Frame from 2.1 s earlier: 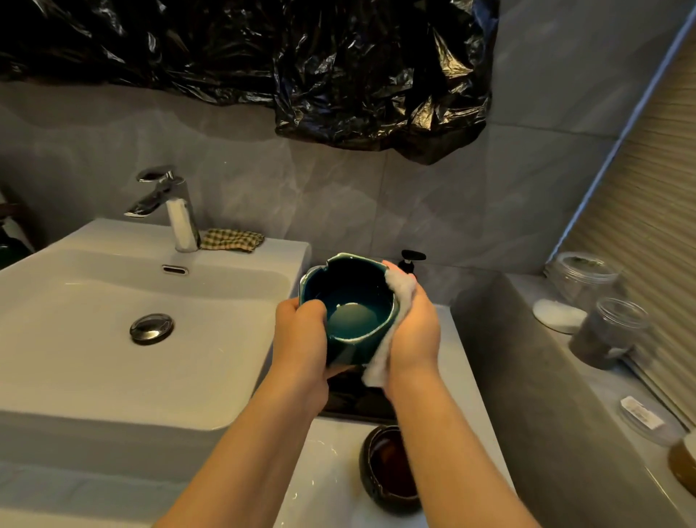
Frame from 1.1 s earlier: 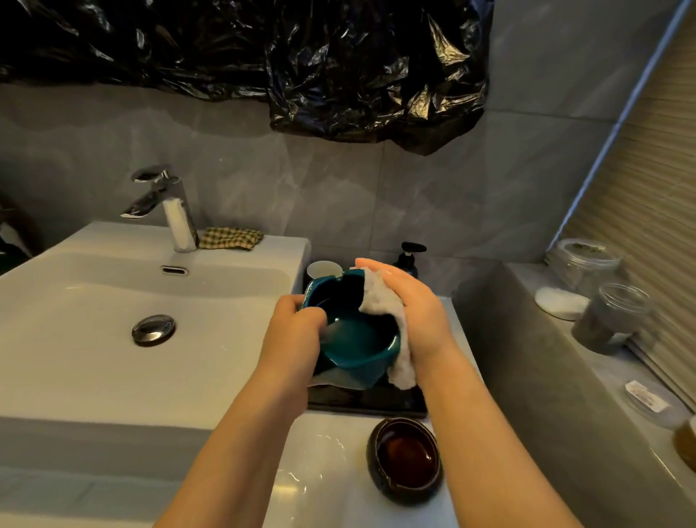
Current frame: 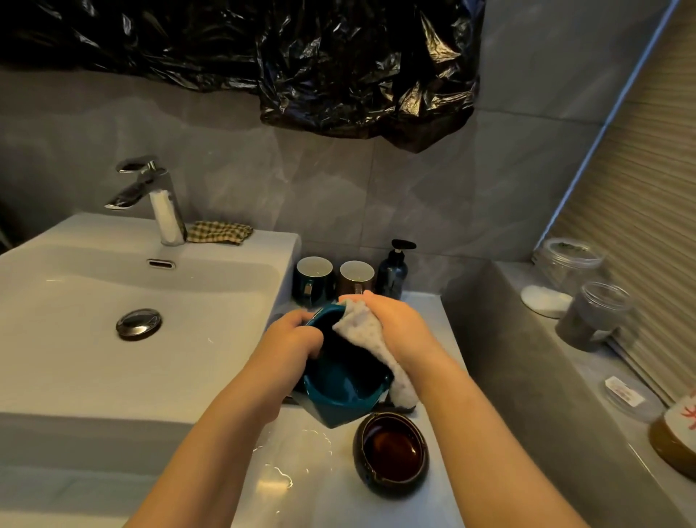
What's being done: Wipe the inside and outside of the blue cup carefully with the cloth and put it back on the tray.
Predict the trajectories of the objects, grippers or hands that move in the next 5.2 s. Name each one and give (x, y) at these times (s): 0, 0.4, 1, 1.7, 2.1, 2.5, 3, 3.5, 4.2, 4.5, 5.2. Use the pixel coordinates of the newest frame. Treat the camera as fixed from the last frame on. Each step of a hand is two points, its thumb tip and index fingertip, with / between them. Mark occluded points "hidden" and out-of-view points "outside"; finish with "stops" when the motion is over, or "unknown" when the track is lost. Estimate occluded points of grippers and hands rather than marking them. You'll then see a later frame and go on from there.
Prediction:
blue faceted ceramic cup: (341, 367) (340, 379) (326, 325) (335, 328) (347, 353) (356, 352) (349, 309) (335, 341) (312, 373) (327, 347) (345, 333)
light grey cloth: (373, 340) (384, 372) (348, 355) (375, 338) (376, 327) (391, 327) (366, 352) (379, 352) (344, 376) (369, 368) (369, 387)
left hand: (315, 349)/(332, 332) (343, 348)/(348, 332) (314, 344)/(315, 314) (315, 317)/(327, 287) (324, 326)/(331, 291) (326, 337)/(332, 295) (347, 306)/(327, 285) (312, 331)/(333, 298) (307, 352)/(323, 333) (305, 333)/(318, 306) (328, 319)/(331, 300)
right hand: (362, 294)/(349, 299) (348, 333)/(330, 300) (362, 300)/(376, 281) (370, 286)/(358, 278) (363, 279)/(343, 276) (367, 286)/(344, 296) (372, 313)/(392, 289) (374, 290)/(338, 297) (329, 325)/(322, 294) (359, 304)/(333, 315) (366, 317)/(361, 315)

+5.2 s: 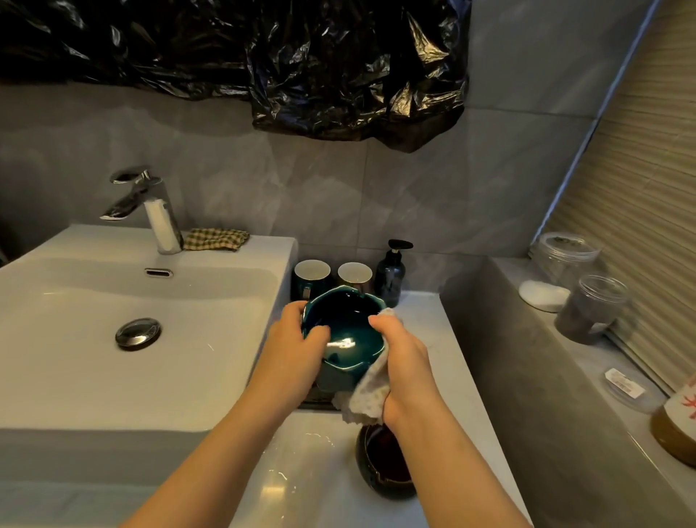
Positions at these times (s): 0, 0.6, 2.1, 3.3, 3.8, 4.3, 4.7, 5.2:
blue faceted ceramic cup: (344, 335) (357, 303) (344, 360) (334, 366) (320, 346) (320, 343) (336, 355) (342, 352)
light grey cloth: (370, 389) (375, 333) (368, 325) (367, 369) (357, 354) (355, 361) (367, 363) hidden
left hand: (326, 323)/(329, 303) (338, 277)/(348, 308) (335, 292)/(348, 308) (326, 322)/(363, 331) (315, 312)/(345, 312) (313, 311)/(342, 321) (342, 324)/(356, 328) (349, 337)/(354, 306)
right hand: (364, 319)/(360, 317) (347, 313)/(373, 284) (381, 281)/(351, 269) (355, 292)/(344, 328) (316, 363)/(322, 330) (298, 379)/(306, 361) (324, 358)/(323, 339) (326, 332)/(322, 332)

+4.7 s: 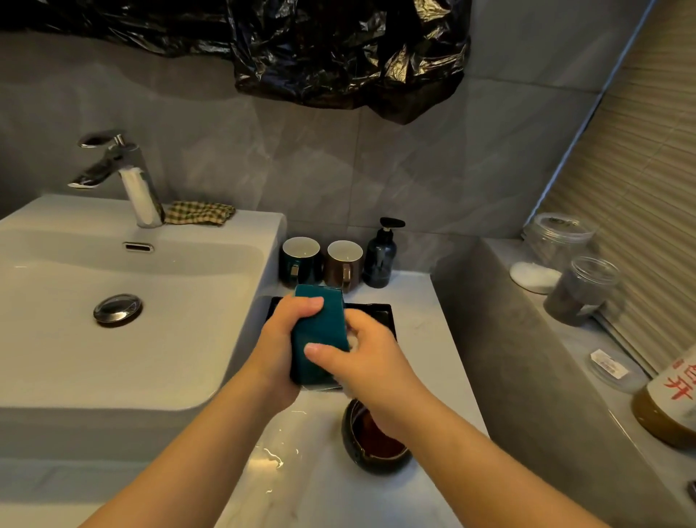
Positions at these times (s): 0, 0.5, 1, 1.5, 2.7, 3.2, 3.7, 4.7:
blue faceted ceramic cup: (320, 333) (326, 331) (325, 326) (327, 323) (319, 328) (318, 340) (311, 337) (297, 324)
light grey cloth: (352, 342) hidden hidden hidden (321, 346) (326, 334) (318, 334) (327, 335)
left hand: (327, 301)/(342, 306) (333, 315)/(341, 283) (332, 296)/(355, 291) (307, 277)/(353, 289) (302, 296)/(339, 305) (299, 301)/(340, 308) (291, 296)/(332, 307) (294, 289)/(309, 277)
right hand: (308, 336)/(307, 317) (309, 310)/(306, 310) (314, 300)/(311, 316) (296, 333)/(313, 339) (278, 374)/(288, 323) (321, 320)/(311, 339) (304, 353)/(305, 370) (309, 320)/(307, 310)

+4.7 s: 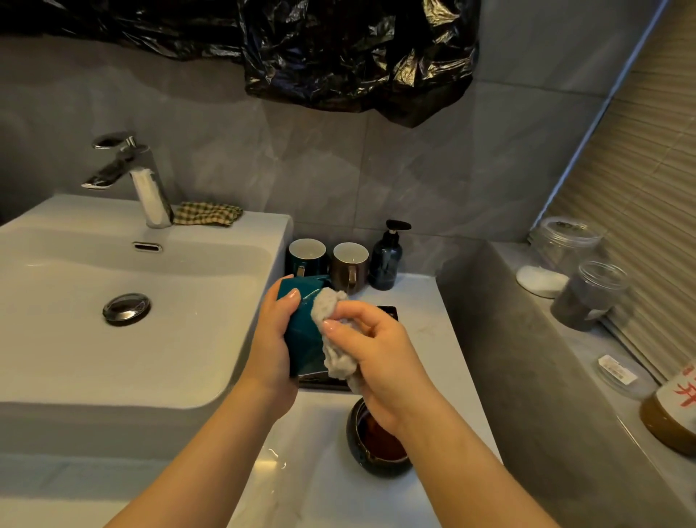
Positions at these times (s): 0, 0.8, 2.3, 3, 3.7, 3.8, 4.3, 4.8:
blue faceted ceramic cup: (304, 324) (318, 303) (315, 327) (307, 334) (293, 332) (297, 334) (300, 326) (290, 323)
light grey cloth: (335, 335) (333, 322) (344, 316) (332, 336) (304, 314) (315, 307) (329, 333) (342, 331)
left hand: (302, 290)/(317, 278) (322, 293)/(329, 271) (308, 272)/(346, 293) (298, 286)/(336, 301) (279, 286)/(324, 308) (287, 287)/(331, 303) (287, 282)/(321, 297) (260, 287)/(303, 284)
right hand: (317, 320)/(315, 310) (337, 274)/(330, 288) (341, 278)/(334, 317) (327, 300)/(328, 336) (273, 366)/(272, 333) (280, 367)/(282, 322) (288, 332)/(287, 334) (369, 295)/(330, 305)

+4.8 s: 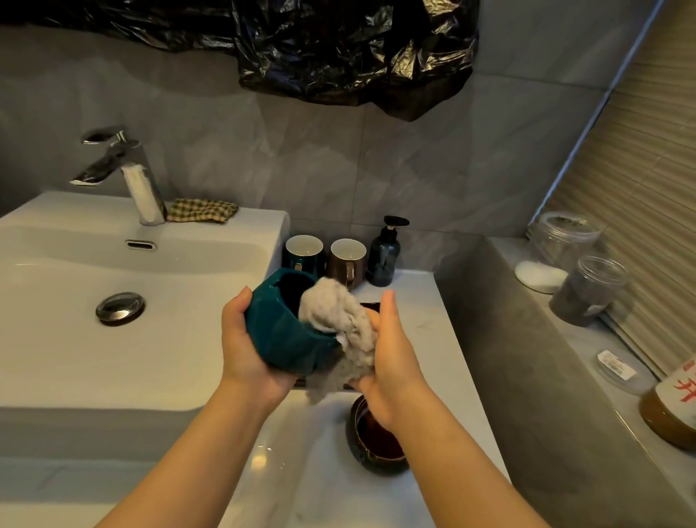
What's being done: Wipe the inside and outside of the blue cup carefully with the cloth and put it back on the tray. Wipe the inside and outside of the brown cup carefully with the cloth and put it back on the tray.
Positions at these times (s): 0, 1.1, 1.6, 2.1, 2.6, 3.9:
blue faceted ceramic cup: (288, 322) (335, 329) (338, 322) (308, 327) (303, 323) (294, 333)
light grey cloth: (341, 330) (356, 372) (361, 359) (361, 352) (370, 351) (299, 298)
round brown ceramic cup: (377, 437) (377, 437) (377, 437) (377, 437) (377, 437) (244, 297)
left hand: (257, 286)/(301, 282) (323, 326)/(316, 309) (347, 345)/(346, 326) (320, 348)/(315, 332) (316, 342)/(317, 325) (232, 313)/(224, 290)
right hand: (369, 293)/(328, 304) (342, 334)/(352, 316) (350, 319)/(353, 310) (366, 328)/(380, 314) (376, 327)/(381, 314) (303, 283)/(309, 271)

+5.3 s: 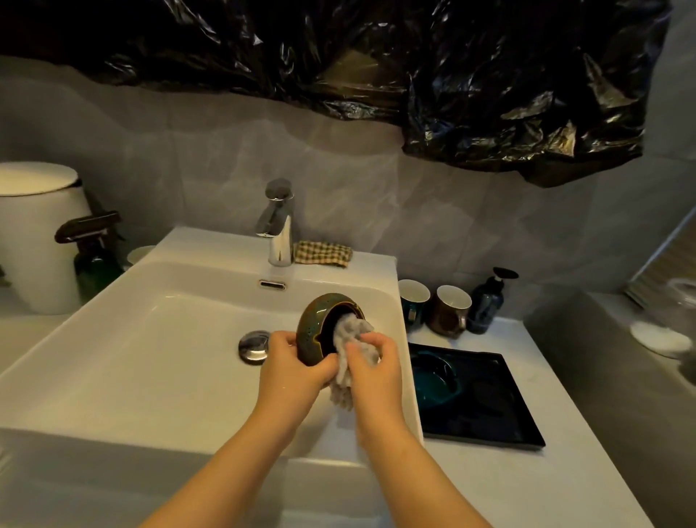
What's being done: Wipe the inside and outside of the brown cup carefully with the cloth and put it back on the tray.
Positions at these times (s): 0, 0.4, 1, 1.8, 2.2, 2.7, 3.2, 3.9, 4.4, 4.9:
light grey cloth: (350, 351) (365, 359) (362, 361) (365, 372) (361, 357) (345, 345) (351, 357) (352, 352) (353, 357) (354, 349)
round brown ceramic cup: (328, 331) (348, 347) (348, 343) (354, 350) (346, 373) (341, 390) (346, 398) stops
left hand: (339, 354)/(310, 337) (346, 378)/(330, 340) (333, 357)/(325, 332) (334, 361)/(326, 339) (328, 359)/(324, 344) (333, 356)/(335, 351) (342, 361)/(341, 354) (341, 356)/(345, 342) (341, 369)/(343, 366) (336, 359)/(338, 365)
right hand: (349, 338)/(357, 330) (369, 362)/(359, 363) (349, 376)/(337, 368) (353, 375)/(345, 370) (366, 369)/(356, 346) (354, 348)/(345, 334) (359, 359)/(346, 343) (357, 359)/(348, 330) (366, 360)/(353, 340) (350, 358)/(351, 335)

